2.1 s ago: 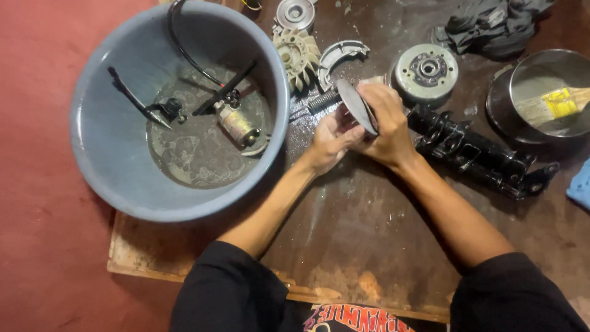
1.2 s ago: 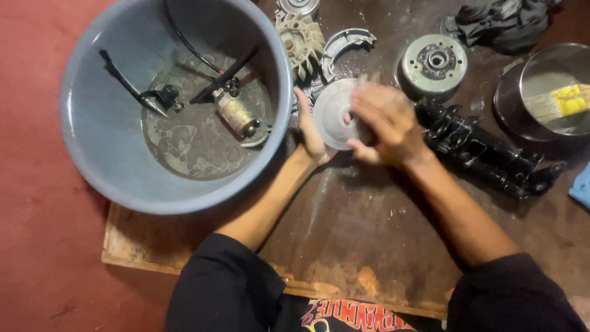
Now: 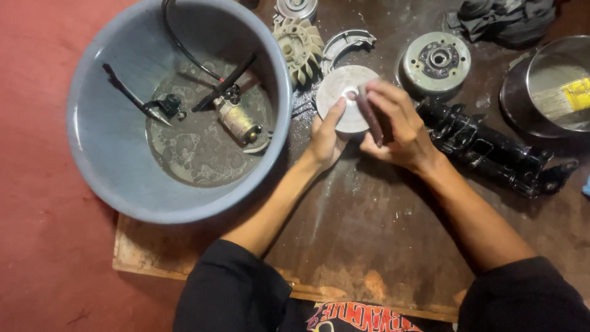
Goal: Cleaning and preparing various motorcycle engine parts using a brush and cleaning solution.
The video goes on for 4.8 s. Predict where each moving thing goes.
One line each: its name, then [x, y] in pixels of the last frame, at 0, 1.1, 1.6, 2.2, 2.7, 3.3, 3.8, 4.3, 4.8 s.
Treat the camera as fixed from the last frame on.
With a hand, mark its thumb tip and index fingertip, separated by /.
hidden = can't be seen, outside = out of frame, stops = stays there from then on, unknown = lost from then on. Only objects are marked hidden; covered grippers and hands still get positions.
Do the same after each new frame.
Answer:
round silver pulley disc: [350, 98] [363, 110] [370, 115] [368, 112] [366, 118] [363, 123] [358, 115] [363, 116] [360, 110]
small piece of sandpaper: [369, 114] [353, 102] [364, 83] [556, 46] [548, 59] [541, 69] outside [584, 31] [373, 98]
left hand: [341, 104]/[355, 92] [332, 107]/[360, 114] [332, 112]/[347, 133] [336, 109]/[365, 110] [335, 113]/[360, 127] [333, 112]/[363, 115] [327, 105]/[358, 109] [339, 111]/[361, 110] [316, 101]/[352, 91]
right hand: [363, 131]/[376, 90] [378, 127]/[354, 104] [385, 118]/[357, 94] [574, 50]/[576, 32] [539, 84]/[533, 71] [555, 79]/[545, 59] outside [574, 41]/[567, 37] [377, 118]/[359, 90]

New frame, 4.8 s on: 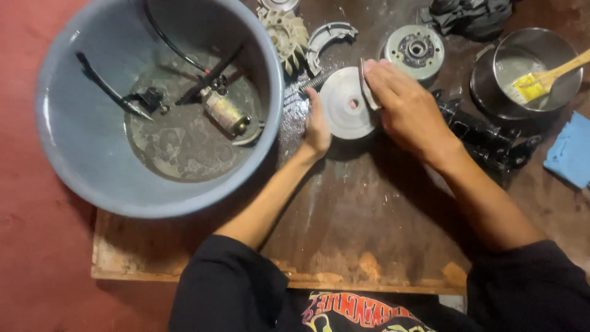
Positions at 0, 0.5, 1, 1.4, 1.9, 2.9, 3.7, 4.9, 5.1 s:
round silver pulley disc: [351, 102] [353, 104] [353, 108] [349, 104] [353, 109] [356, 107] [349, 106] [353, 122] [348, 108]
small piece of sandpaper: [369, 88] [337, 120] [338, 121] [341, 133] [374, 83] [377, 107] [362, 100] [354, 110] [352, 111]
left hand: [308, 94]/[342, 83] [306, 97]/[344, 88] [304, 105]/[343, 93] [301, 100]/[342, 92] [325, 95]/[346, 111] [356, 117]/[358, 103] [347, 109]/[353, 96] [358, 133]/[357, 116] [349, 120]/[351, 100]
right hand: [373, 108]/[355, 79] [354, 113]/[337, 100] [348, 120]/[330, 98] [354, 122]/[337, 102] [377, 107]/[374, 96] [379, 96]/[390, 76] [369, 116]/[361, 87] [364, 119]/[353, 101] [365, 115]/[352, 99]

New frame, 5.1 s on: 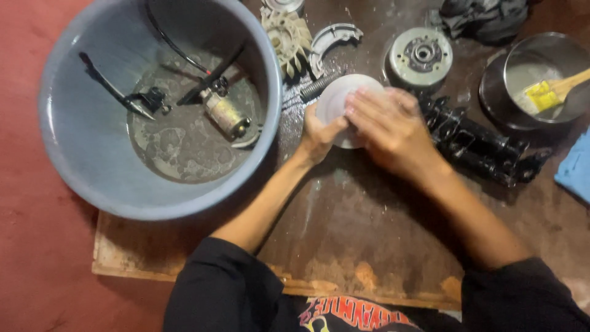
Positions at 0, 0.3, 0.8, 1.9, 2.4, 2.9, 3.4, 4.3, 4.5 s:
round silver pulley disc: [351, 110] [348, 111] [348, 105] [353, 123] [353, 122] [353, 125] [343, 122] [346, 110] [341, 109]
small piece of sandpaper: [355, 113] [354, 116] [372, 93] [349, 128] [358, 97] [349, 122] [360, 111] hidden hidden
left hand: [351, 122]/[354, 101] [343, 116]/[348, 99] [343, 114]/[348, 100] [322, 113]/[328, 132] [315, 118]/[336, 128] [311, 111]/[341, 110] [298, 103]/[336, 99] [293, 102]/[327, 92] [292, 98]/[328, 90]
right hand: [368, 118]/[355, 101] [365, 116]/[354, 104] [369, 113]/[363, 92] [357, 127]/[350, 107] [355, 124]/[348, 105] [360, 125]/[352, 101] [358, 128]/[352, 108] [352, 143]/[338, 130] [353, 149]/[339, 136]

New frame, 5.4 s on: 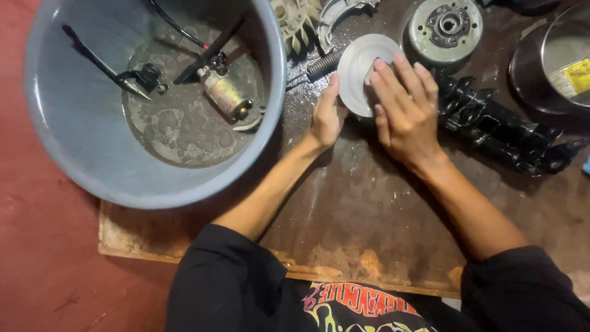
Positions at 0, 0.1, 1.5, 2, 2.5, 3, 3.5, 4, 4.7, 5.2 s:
round silver pulley disc: [371, 76] [373, 74] [363, 76] [374, 85] [368, 104] [359, 78] [360, 86] [362, 99] stops
small piece of sandpaper: [373, 76] hidden hidden hidden [371, 88] [370, 91] [368, 93] [366, 96] hidden hidden
left hand: [331, 77]/[365, 69] [333, 79]/[368, 73] [324, 70]/[355, 60] [327, 77]/[365, 82] [325, 89]/[364, 80] [301, 77]/[355, 70] [327, 78]/[349, 90] [322, 79]/[352, 85] [318, 87]/[346, 112] [315, 91]/[348, 103]
right hand: [371, 109]/[362, 88] [365, 114]/[353, 95] [386, 96]/[385, 69] [367, 110]/[358, 89] [367, 107]/[360, 84] [355, 120]/[345, 101] [379, 108]/[372, 85] [376, 106]/[374, 77] [360, 118]/[347, 97] [352, 121]/[343, 95]

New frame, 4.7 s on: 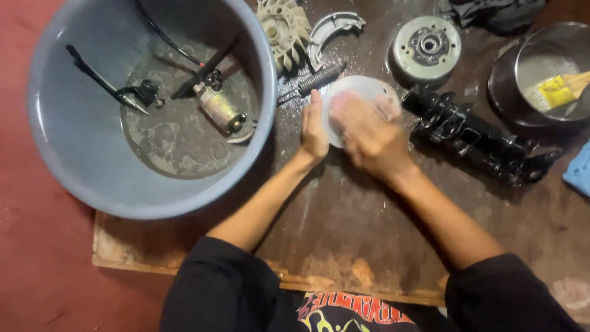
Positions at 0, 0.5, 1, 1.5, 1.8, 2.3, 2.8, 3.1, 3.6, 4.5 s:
round silver pulley disc: [354, 111] [353, 107] [349, 94] [347, 91] [346, 93] [355, 99] [356, 112] [355, 110] [354, 113] [349, 91]
small piece of sandpaper: hidden hidden hidden hidden hidden [360, 93] [364, 95] [356, 86] [351, 93] [344, 105]
left hand: [308, 94]/[336, 118] [305, 98]/[337, 109] [306, 89]/[337, 99] [310, 81]/[338, 84] [309, 81]/[336, 77] [320, 89]/[344, 99] [316, 95]/[341, 111] [315, 96]/[336, 122] [311, 96]/[347, 103] [308, 88]/[334, 100]
right hand: [348, 123]/[335, 103] [340, 126]/[331, 101] [344, 124]/[335, 103] [348, 132]/[337, 109] [355, 125]/[346, 103] [359, 115]/[351, 93] [362, 111]/[355, 86] [352, 115]/[344, 90] [349, 120]/[344, 95] [353, 124]/[343, 101]

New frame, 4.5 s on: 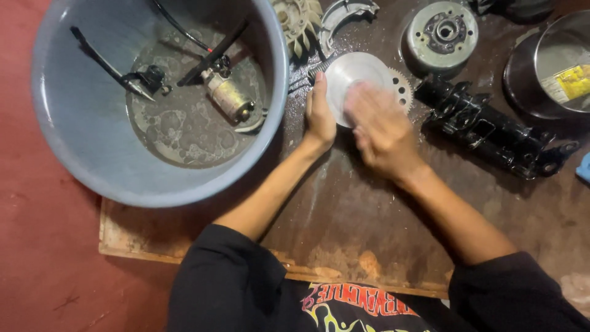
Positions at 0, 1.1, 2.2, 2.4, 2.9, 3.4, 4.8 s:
small piece of sandpaper: [352, 101] [370, 82] [356, 120] [362, 102] [359, 106] hidden [588, 25]
left hand: [316, 86]/[342, 98] [326, 77]/[356, 84] [315, 73]/[344, 66] [315, 73]/[346, 66] [316, 73]/[349, 67] [311, 75]/[343, 64] [316, 68]/[348, 59]
right hand: [361, 120]/[352, 97] [363, 109]/[367, 78] [365, 114]/[359, 107] [365, 113]/[360, 104] [363, 110]/[355, 107] outside outside

